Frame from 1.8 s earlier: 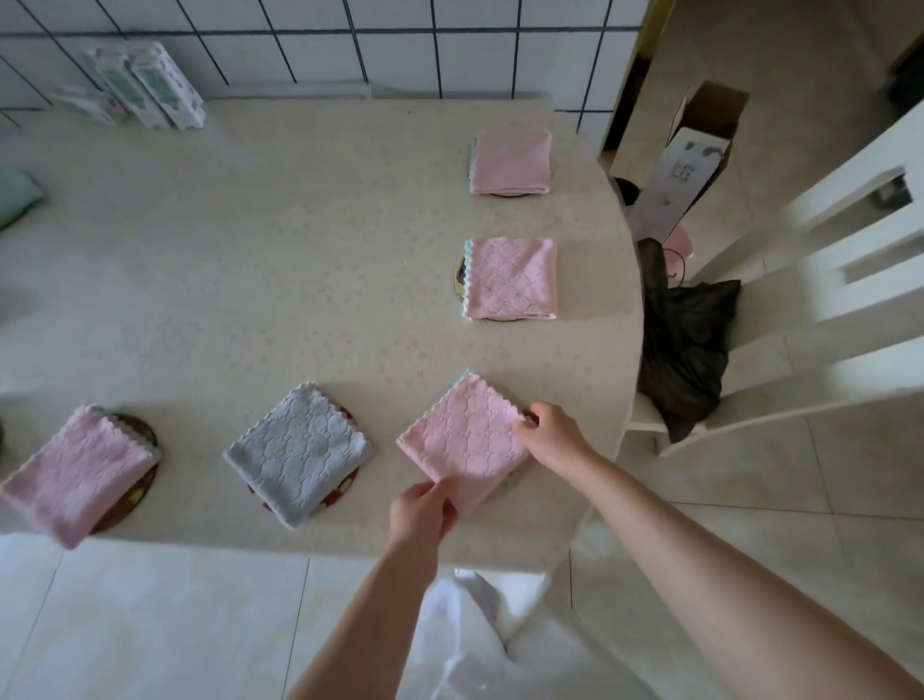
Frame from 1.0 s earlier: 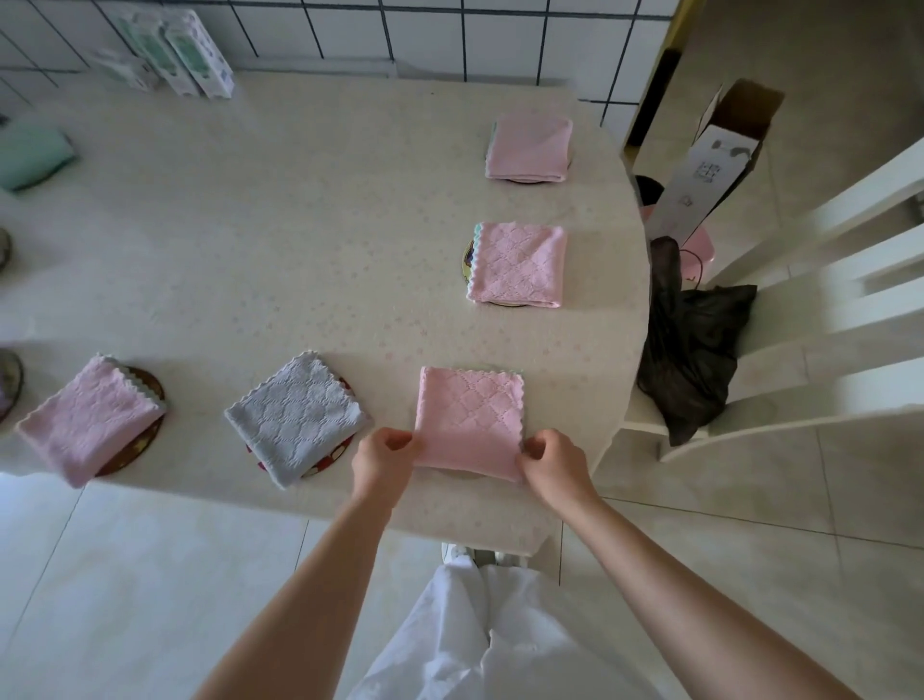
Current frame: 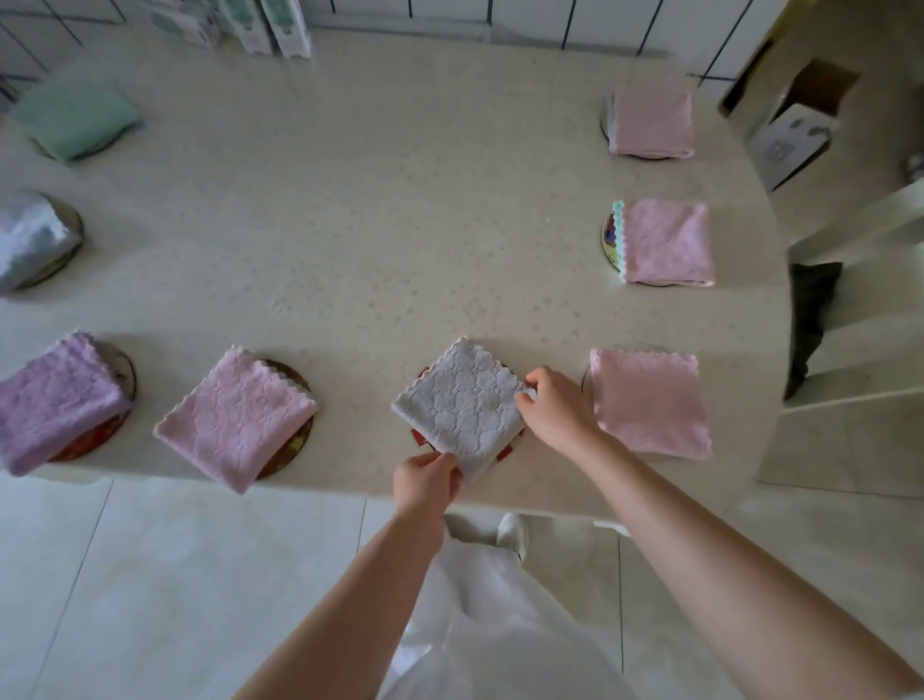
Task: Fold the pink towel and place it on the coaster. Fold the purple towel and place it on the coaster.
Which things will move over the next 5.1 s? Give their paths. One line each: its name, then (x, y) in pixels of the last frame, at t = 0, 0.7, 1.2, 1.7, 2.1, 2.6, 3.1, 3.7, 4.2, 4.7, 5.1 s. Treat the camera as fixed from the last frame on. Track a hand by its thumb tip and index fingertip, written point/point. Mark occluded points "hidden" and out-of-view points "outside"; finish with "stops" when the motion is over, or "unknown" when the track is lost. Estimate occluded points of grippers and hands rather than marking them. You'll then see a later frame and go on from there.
pink folded towel: (235, 417) (235, 417) (235, 417) (235, 417) (235, 417) (234, 418) (221, 397) (236, 405) (240, 417) stops
left hand: (454, 467)/(458, 470) (412, 422)/(416, 406) (402, 436)/(406, 429) (280, 443)/(284, 439) (189, 461)/(197, 457) (199, 474)/(201, 473) (173, 427)/(189, 421) (182, 406)/(193, 395) (173, 441)/(167, 436) (10, 427)/(22, 416) (1, 428)/(13, 432)
right hand: (522, 390)/(530, 381) (507, 435)/(510, 439) (513, 436)/(521, 436) (410, 397)/(417, 387) (298, 404)/(307, 396) (282, 397)/(305, 383) (275, 394)/(291, 385) (262, 430)/(282, 410) (285, 445)/(297, 423) (128, 405)/(142, 388) (72, 390)/(98, 369)

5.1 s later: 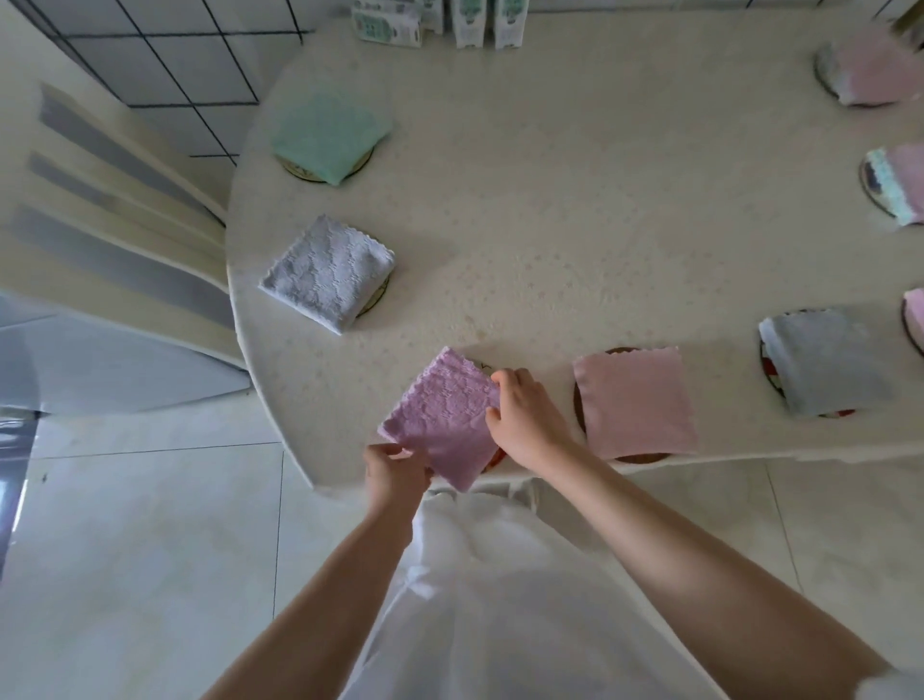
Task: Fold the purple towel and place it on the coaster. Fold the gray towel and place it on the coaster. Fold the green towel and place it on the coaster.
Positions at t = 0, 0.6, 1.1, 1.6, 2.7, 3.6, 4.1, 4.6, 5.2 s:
purple folded towel: (446, 417) (445, 423) (459, 408) (460, 422) (476, 440) (476, 440) (476, 440) (476, 440) hidden
left hand: (428, 452)/(416, 456) (426, 452)/(431, 456) (418, 417)/(421, 415) (422, 422)/(415, 420) (320, 319)/(318, 314) (284, 283)/(282, 265) (290, 287)/(278, 275) (287, 187)/(288, 175) (315, 154)/(307, 157)
right hand: (492, 404)/(497, 381) (462, 398)/(474, 393) (492, 400)/(491, 395) (504, 405)/(514, 407) (380, 258)/(391, 252) (374, 293)/(375, 293) (379, 297)/(382, 298) (386, 182)/(389, 181) (366, 105)/(378, 117)

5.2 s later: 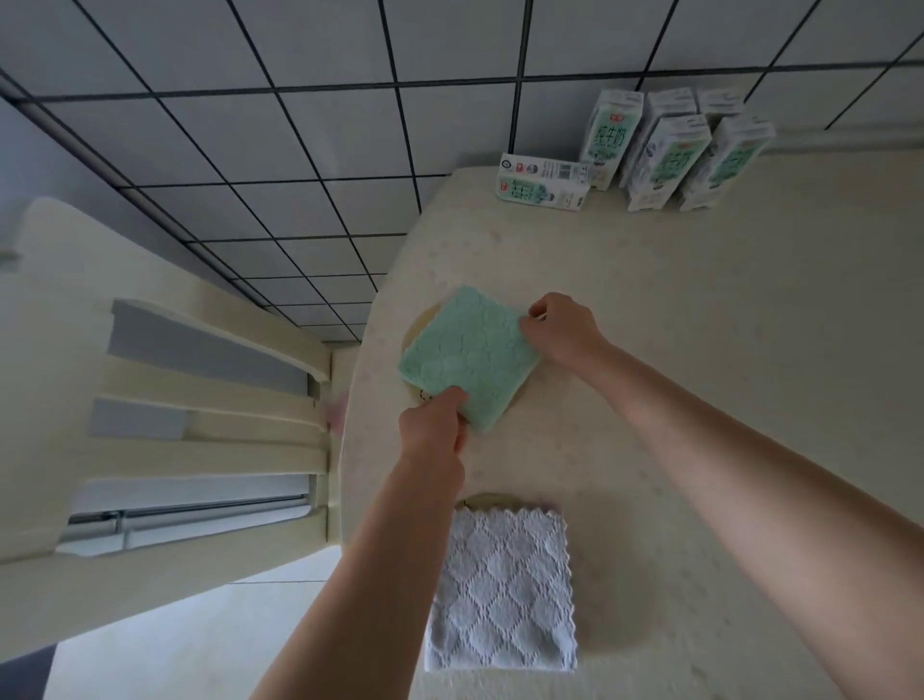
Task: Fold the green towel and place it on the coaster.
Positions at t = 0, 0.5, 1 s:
left hand: (466, 396)/(458, 407) (439, 371)/(430, 357) (414, 356)/(404, 337)
right hand: (530, 318)/(537, 320) (515, 327)/(519, 320) (515, 365)/(521, 362)

